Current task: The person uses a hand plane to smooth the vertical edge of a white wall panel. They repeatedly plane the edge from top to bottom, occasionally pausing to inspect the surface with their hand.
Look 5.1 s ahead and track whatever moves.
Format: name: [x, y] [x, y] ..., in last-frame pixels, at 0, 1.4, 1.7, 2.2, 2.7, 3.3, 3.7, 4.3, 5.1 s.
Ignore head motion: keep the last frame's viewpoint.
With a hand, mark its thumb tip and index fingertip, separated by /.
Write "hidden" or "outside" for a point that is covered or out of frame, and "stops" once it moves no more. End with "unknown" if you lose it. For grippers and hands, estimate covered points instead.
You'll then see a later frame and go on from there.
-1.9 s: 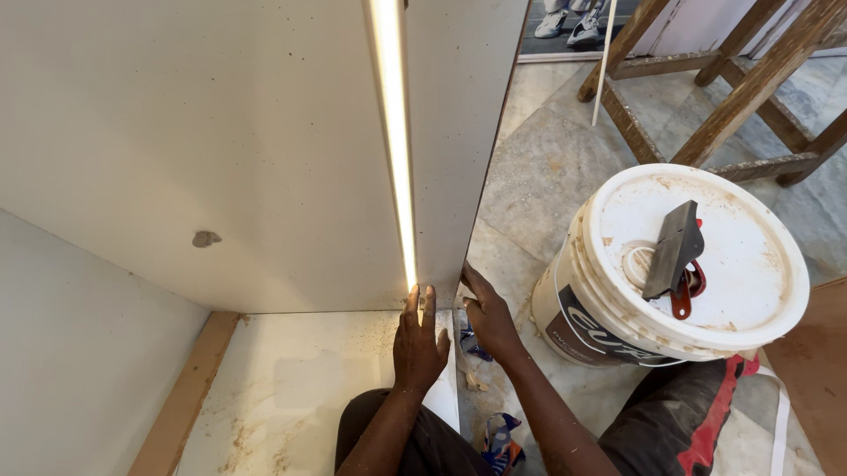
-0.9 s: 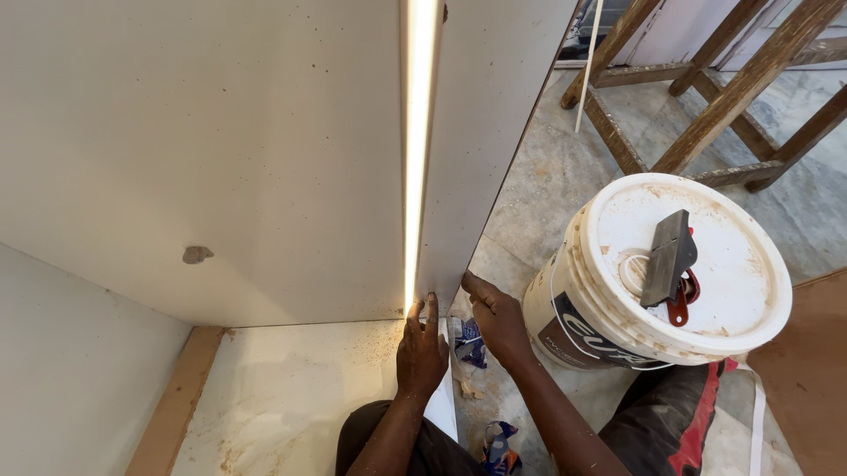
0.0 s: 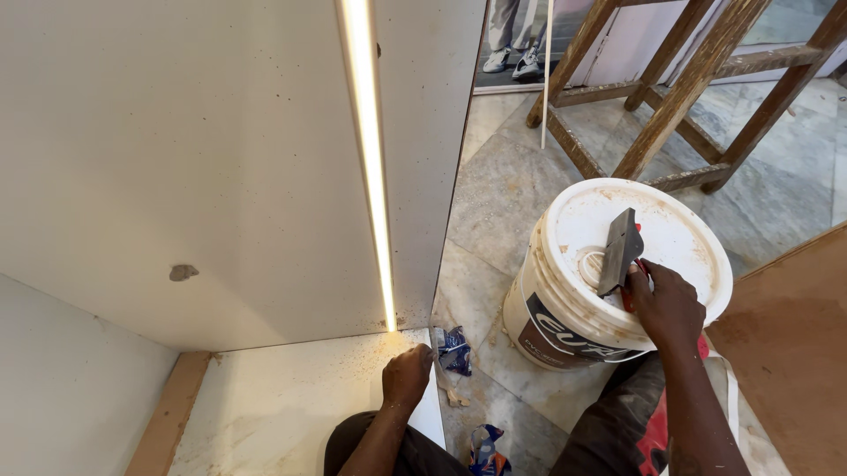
black and red hand plane: [622, 255] [625, 262] [625, 264] [643, 297] [643, 297] [625, 283] [618, 278] [598, 270] [439, 58]
left hand: [432, 355]/[426, 358] [429, 383]/[434, 353] [459, 322]/[455, 282] [398, 146]/[369, 68] [401, 134]/[401, 65] [421, 137]/[430, 68] [417, 150]/[430, 88] [385, 193]/[409, 135] [432, 203]/[441, 98]
right hand: [632, 271]/[641, 266] [614, 293]/[637, 283] [606, 296]/[628, 281] [554, 256]/[569, 207] [430, 218]/[438, 138] [576, 242]/[589, 210] [598, 280]/[625, 299] [588, 258]/[601, 271] [423, 144]/[437, 82]

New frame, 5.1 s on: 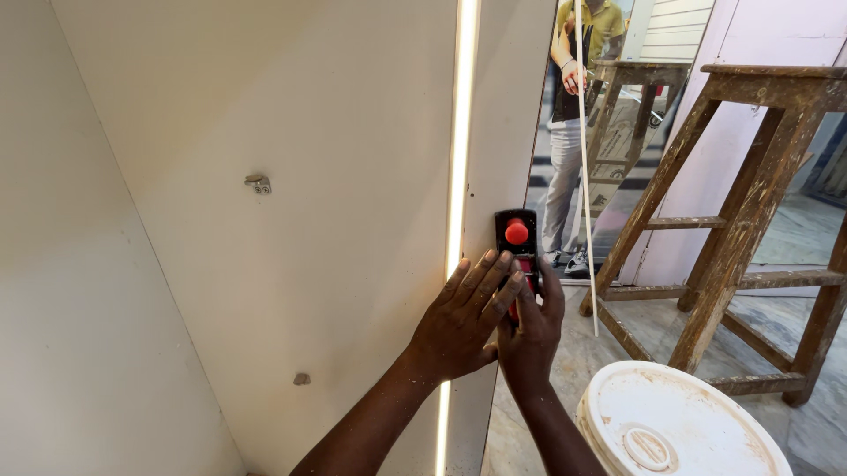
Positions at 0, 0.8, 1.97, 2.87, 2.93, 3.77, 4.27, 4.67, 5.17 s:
black and red hand plane: [519, 257] [535, 44] [544, 64] [542, 77] [542, 77] [557, 53] outside outside [518, 250]
left hand: [505, 343]/[518, 274] [547, 148]/[531, 29] [532, 94]/[537, 41] unknown
right hand: [502, 300]/[515, 264] [520, 79]/[572, 19] [525, 93]/[574, 42] unknown

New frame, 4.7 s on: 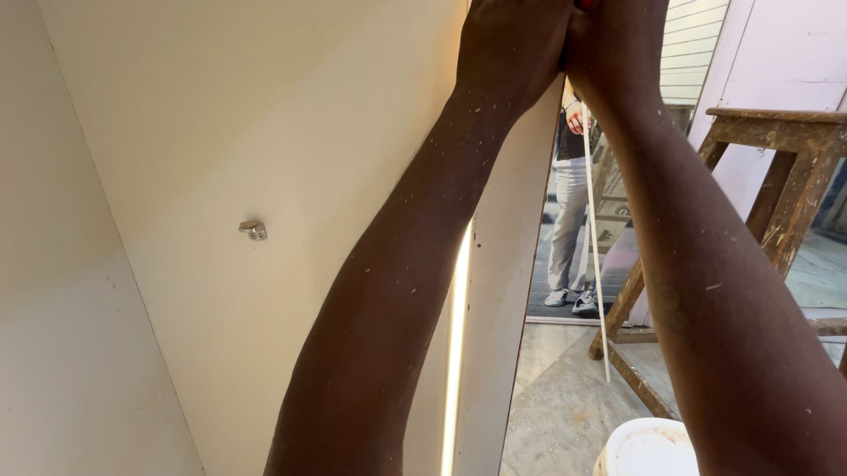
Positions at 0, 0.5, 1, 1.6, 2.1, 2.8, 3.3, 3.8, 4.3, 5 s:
black and red hand plane: [584, 4] [530, 323] outside [546, 305] [579, 84] [580, 67] [570, 123] [560, 179] outside [554, 234]
right hand: [558, 17]/outside [510, 345]/[559, 297] [565, 17]/outside [526, 342]/[572, 293] [546, 85]/[573, 76] [553, 132]/[619, 55] unknown

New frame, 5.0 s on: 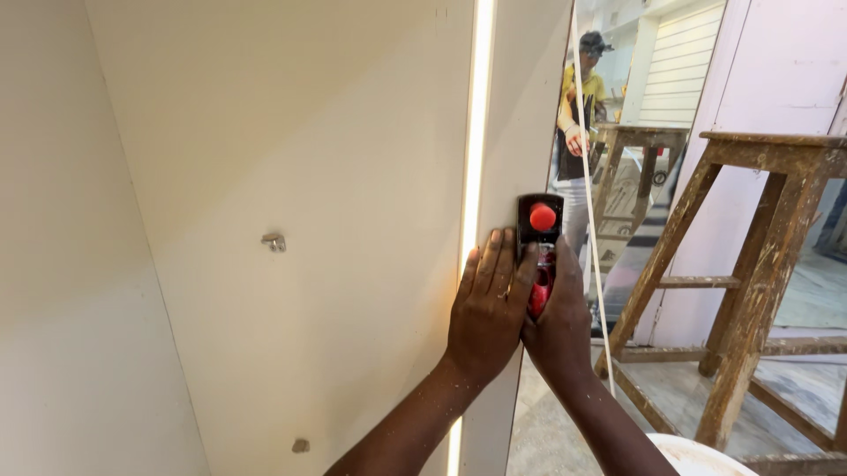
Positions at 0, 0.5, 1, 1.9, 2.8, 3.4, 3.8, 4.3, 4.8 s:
black and red hand plane: [540, 249] [581, 29] [565, 118] [601, 36] [508, 439] [549, 362] outside outside [617, 345]
left hand: [525, 272]/[533, 227] [547, 72]/[557, 9] [547, 151]/[559, 96] [563, 57]/outside [494, 462]/[507, 431] [524, 401]/[538, 373] outside outside [614, 348]/[600, 286]
right hand: [523, 273]/[569, 223] [552, 38]/[577, 9] [541, 159]/[594, 88] [566, 44]/[593, 25] [494, 472]/[530, 436] [529, 407]/[574, 371] outside outside [578, 324]/[630, 271]

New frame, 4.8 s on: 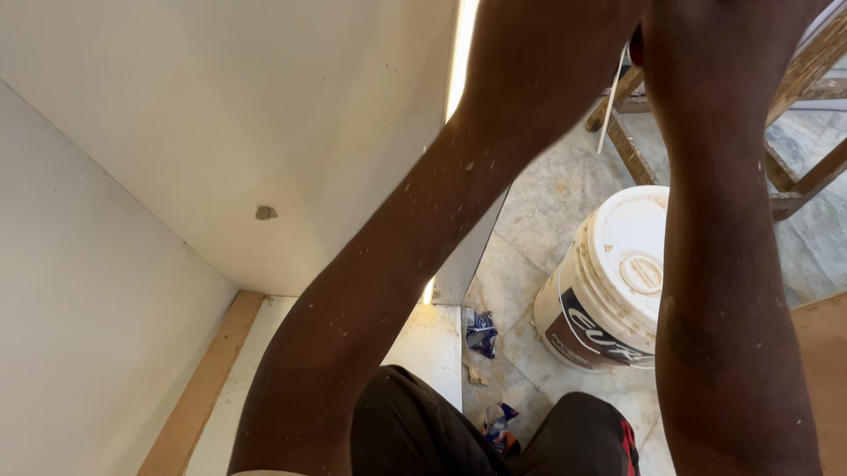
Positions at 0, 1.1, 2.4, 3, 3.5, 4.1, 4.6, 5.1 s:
black and red hand plane: [637, 48] [560, 348] [524, 159] [534, 113] [550, 147] [515, 162] outside [542, 60]
left hand: [625, 58]/outside [509, 375]/[510, 338] [530, 204]/[506, 140] [504, 149]/[504, 104] [520, 173]/[520, 129] [496, 189]/[492, 148] [537, 31]/outside [520, 111]/[508, 53]
right hand: [583, 18]/outside [647, 356]/[575, 335] [509, 178]/[538, 157] [508, 154]/[548, 133] [525, 174]/[565, 150] [493, 185]/[526, 166] outside [513, 113]/[555, 79]

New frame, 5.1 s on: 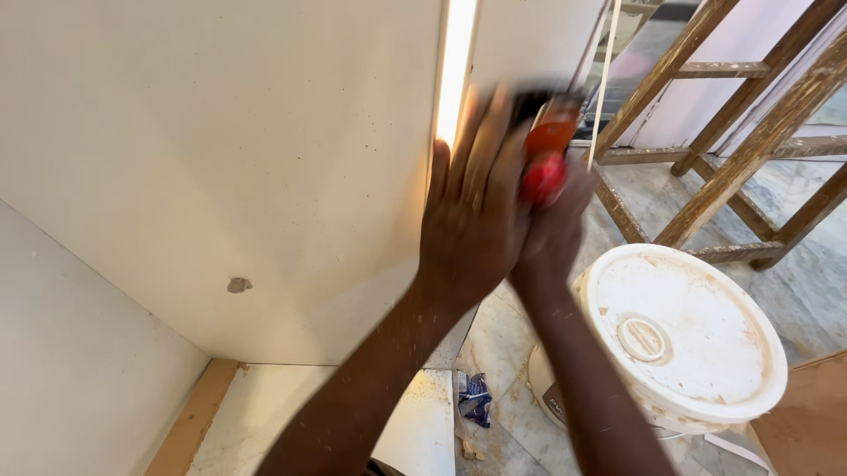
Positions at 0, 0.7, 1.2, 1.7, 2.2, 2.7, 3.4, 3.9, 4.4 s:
black and red hand plane: [547, 145] [497, 440] [503, 462] outside outside outside [473, 461] [459, 438] [473, 426]
left hand: [526, 195]/[514, 143] outside/[469, 426] outside/[459, 439] [476, 468]/[469, 447] [467, 463]/[469, 453] [463, 453]/[457, 451] [481, 470]/[471, 455] [489, 461]/[464, 422] [494, 461]/[468, 404]
right hand: [518, 192]/[560, 161] [510, 424]/[486, 424] [518, 449]/[486, 457] [514, 460]/outside [505, 463]/outside [499, 468]/outside outside/[493, 441] outside/[478, 427] [489, 445]/[463, 452]

